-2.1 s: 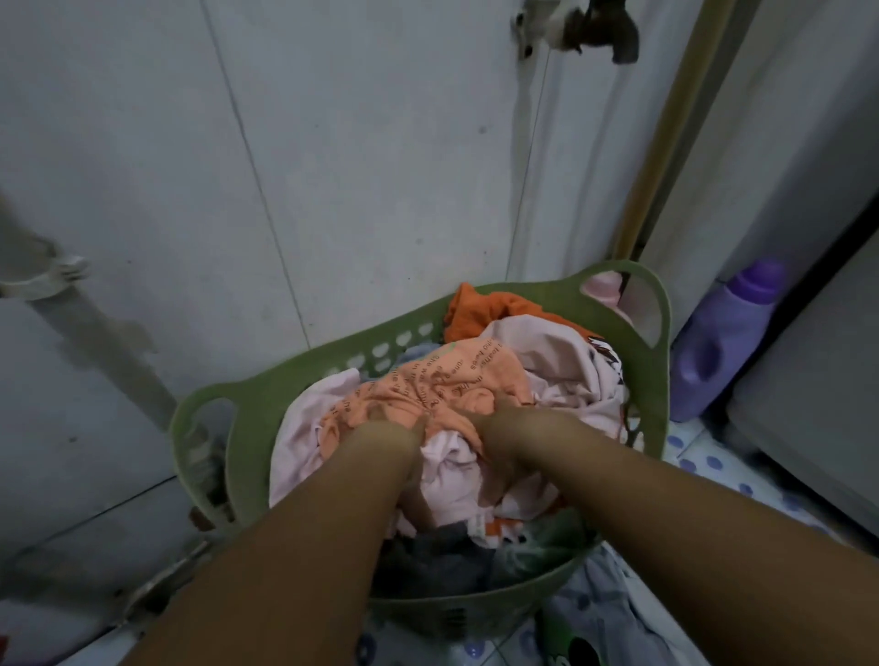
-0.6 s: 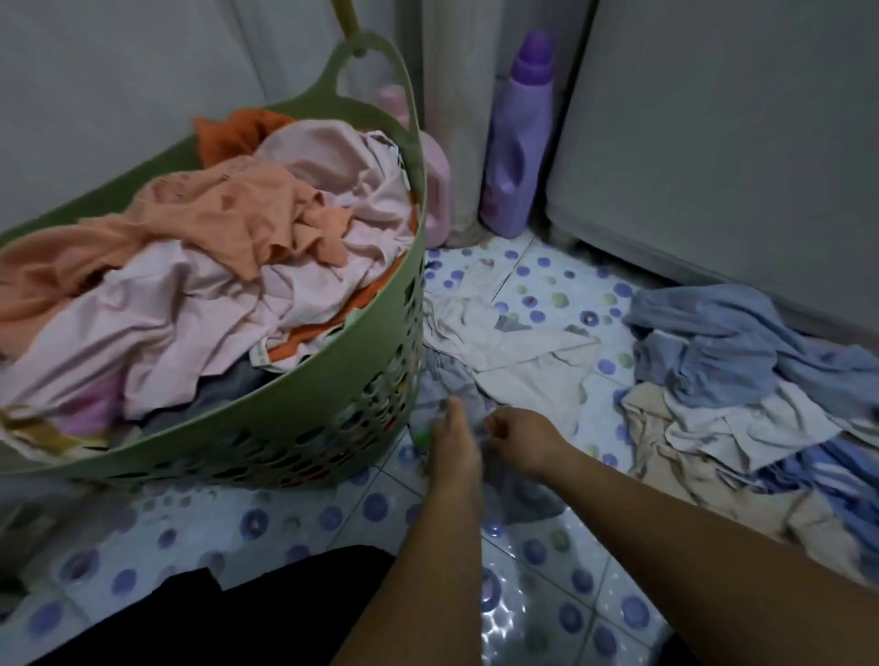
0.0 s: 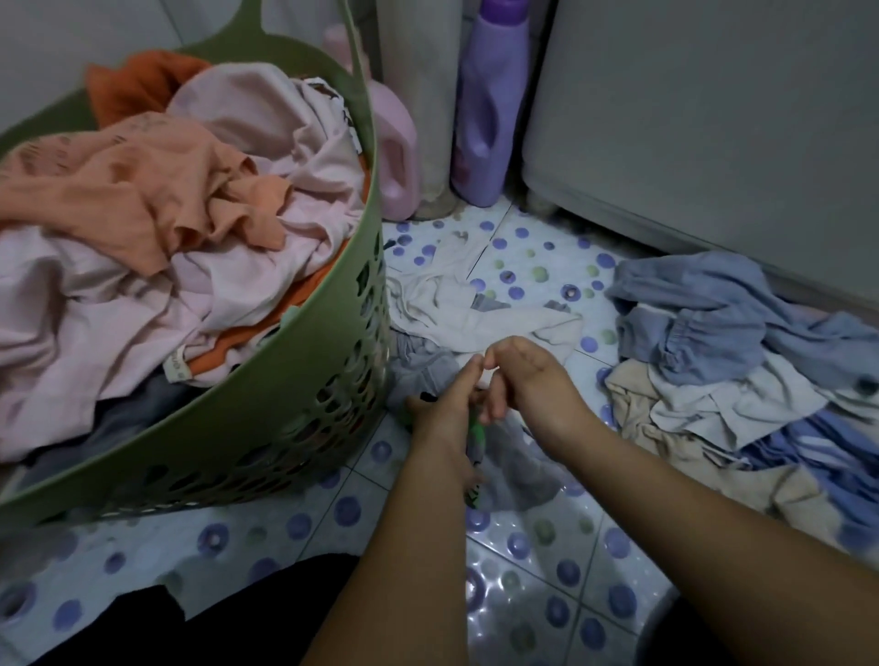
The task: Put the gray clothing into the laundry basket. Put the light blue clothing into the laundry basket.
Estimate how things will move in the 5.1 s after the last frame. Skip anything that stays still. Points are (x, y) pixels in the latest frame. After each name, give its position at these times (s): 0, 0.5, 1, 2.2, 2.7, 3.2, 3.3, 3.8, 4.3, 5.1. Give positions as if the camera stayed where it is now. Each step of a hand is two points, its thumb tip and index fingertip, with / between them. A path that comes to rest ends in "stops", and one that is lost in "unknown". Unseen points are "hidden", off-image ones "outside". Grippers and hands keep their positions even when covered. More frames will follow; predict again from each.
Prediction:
gray printed garment bunched with white cloth: (474, 378) (477, 404) (491, 372) (524, 341) (556, 306) outside outside (213, 233) (192, 234) (211, 237)
left hand: (492, 342)/(448, 384) (464, 395)/(404, 407) (490, 363)/(496, 346) (544, 325)/(555, 299) (570, 40)/(593, 49) unknown
right hand: (499, 350)/(486, 371) (480, 369)/(473, 375) (516, 340)/(522, 300) (569, 415)/(564, 331) (655, 153)/outside unknown

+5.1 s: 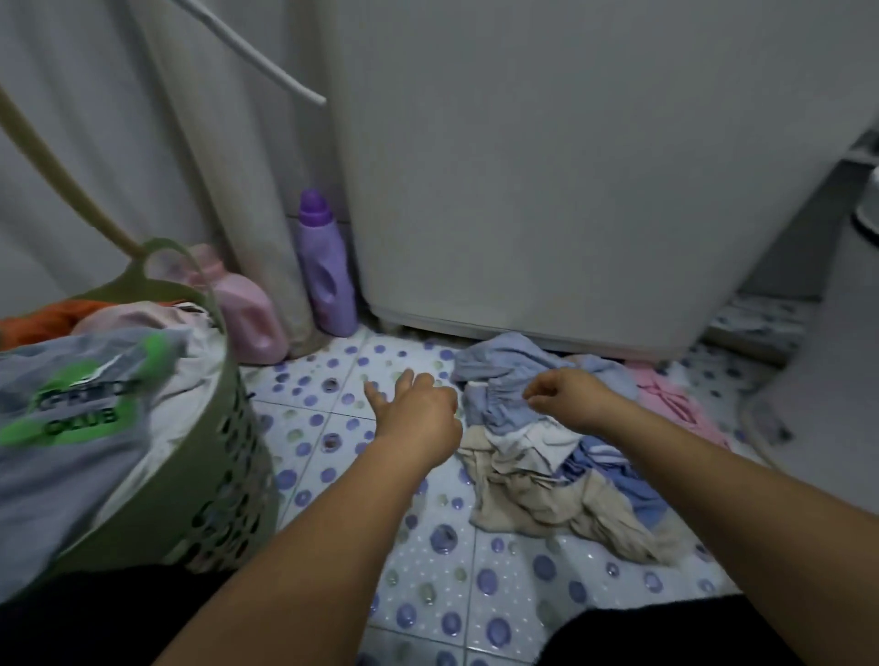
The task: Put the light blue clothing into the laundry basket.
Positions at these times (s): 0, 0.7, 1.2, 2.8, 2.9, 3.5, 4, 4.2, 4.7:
light blue garment bunched with white shirt: (515, 384) (510, 373) (502, 379) (437, 371) (432, 369) (315, 256) outside outside outside
left hand: (451, 411)/(451, 404) (490, 389)/(479, 385) (475, 389)/(476, 398) (372, 354)/(381, 365) (404, 367)/(399, 370) (273, 255)/(268, 227) outside outside outside
right hand: (535, 399)/(537, 405) (524, 388)/(527, 363) (519, 378)/(521, 383) (503, 315)/(494, 305) (486, 308)/(477, 299) (353, 162)/(332, 154) outside (129, 322)/(144, 311) outside

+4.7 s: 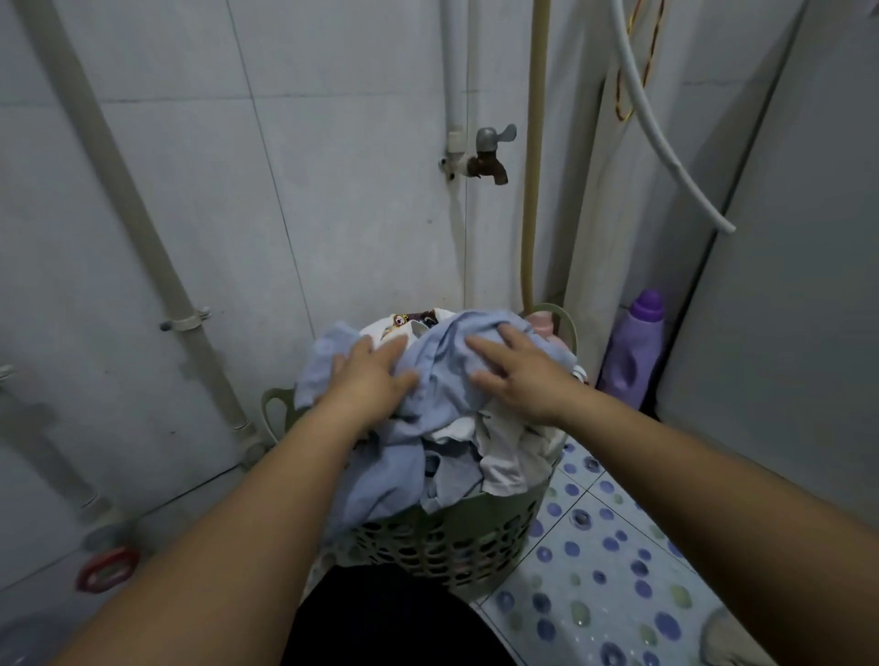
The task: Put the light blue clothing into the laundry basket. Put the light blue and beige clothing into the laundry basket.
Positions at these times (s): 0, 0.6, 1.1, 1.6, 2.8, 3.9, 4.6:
light blue garment bunched with white shirt: (433, 405) (423, 409) (434, 419) (471, 397) stops
beige drawstring pants: (731, 641) (731, 641) (731, 641) (731, 641) (731, 641) (731, 641) outside
left hand: (421, 367)/(403, 335) (385, 451)/(376, 397) (382, 477)/(409, 399) (460, 422)/(446, 382) outside outside (870, 635)/(866, 595)
right hand: (471, 370)/(462, 334) (478, 447)/(431, 396) (471, 478)/(448, 411) (527, 440)/(525, 421) outside outside outside

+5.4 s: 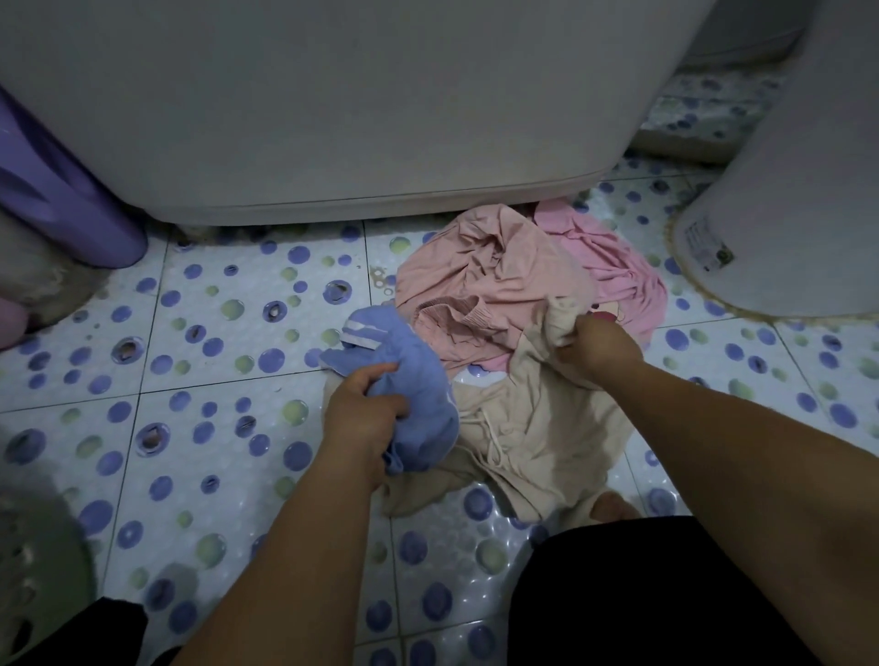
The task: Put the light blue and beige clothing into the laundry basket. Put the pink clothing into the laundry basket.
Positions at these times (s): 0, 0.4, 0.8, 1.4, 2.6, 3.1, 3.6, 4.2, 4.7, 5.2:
blue garment with white stripes: (405, 384) (393, 397) (389, 407) outside hidden hidden hidden hidden hidden hidden
beige drawstring pants: (536, 426) (536, 418) (503, 440) (310, 198) outside outside outside outside stops
dusty pink garment: (488, 282) (488, 282) (488, 282) (488, 282) (488, 282) (488, 282) (488, 282) (488, 282) (488, 282) (470, 272)
left hand: (402, 402)/(400, 365) (393, 423)/(386, 384) (375, 425)/(363, 398) outside unknown
right hand: (547, 344)/(570, 331) (452, 448)/(472, 384) (466, 375)/(466, 360) (35, 199)/(10, 135) unknown

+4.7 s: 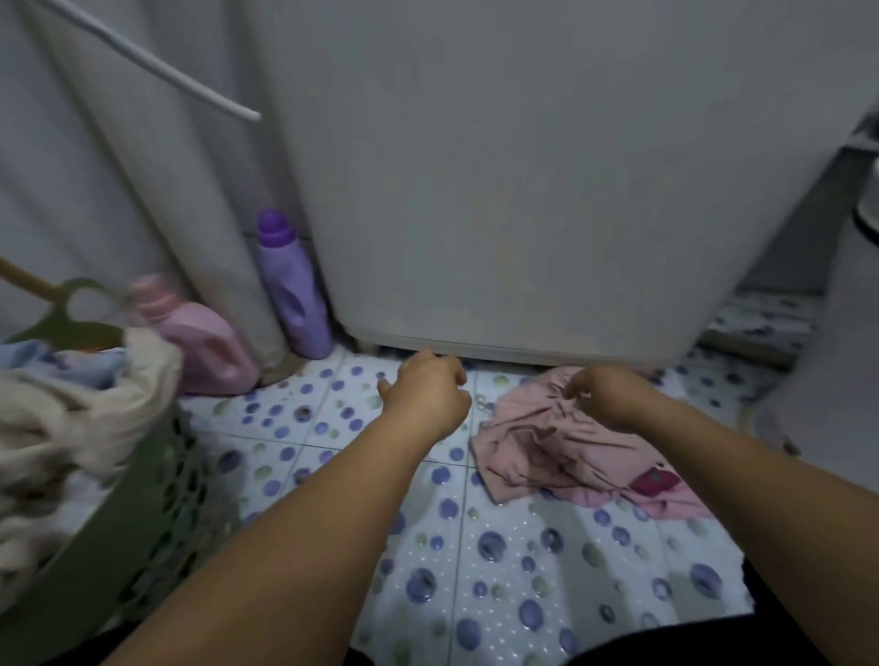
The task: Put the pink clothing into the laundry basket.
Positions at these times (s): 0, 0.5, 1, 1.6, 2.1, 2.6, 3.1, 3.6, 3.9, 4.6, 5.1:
dusty pink garment: (556, 439) (554, 410) (526, 407) (500, 424) (511, 436) (509, 434) (443, 383) (419, 393) (398, 357) (233, 439) outside
pink cartoon-print shirt: (666, 492) (666, 492) (666, 492) (666, 492) (656, 432) (608, 429) (500, 388) (478, 413) (453, 367) outside hidden
left hand: (463, 386)/(465, 377) (529, 428)/(528, 429) (535, 457)/(528, 451) (472, 394)/(466, 395) (482, 406)/(475, 410) (481, 413)/(470, 405) (465, 406)/(460, 398) (451, 395)/(438, 398) (436, 354)/(425, 352) outside/(53, 148) unknown
right hand: (583, 403)/(563, 396) (555, 443)/(561, 405) (548, 378)/(550, 378) (562, 375)/(559, 388) (630, 459)/(637, 455) (632, 404)/(629, 407) (492, 311)/(494, 312) (470, 359)/(459, 347) (496, 442)/(507, 363) (258, 302)/(297, 138) outside

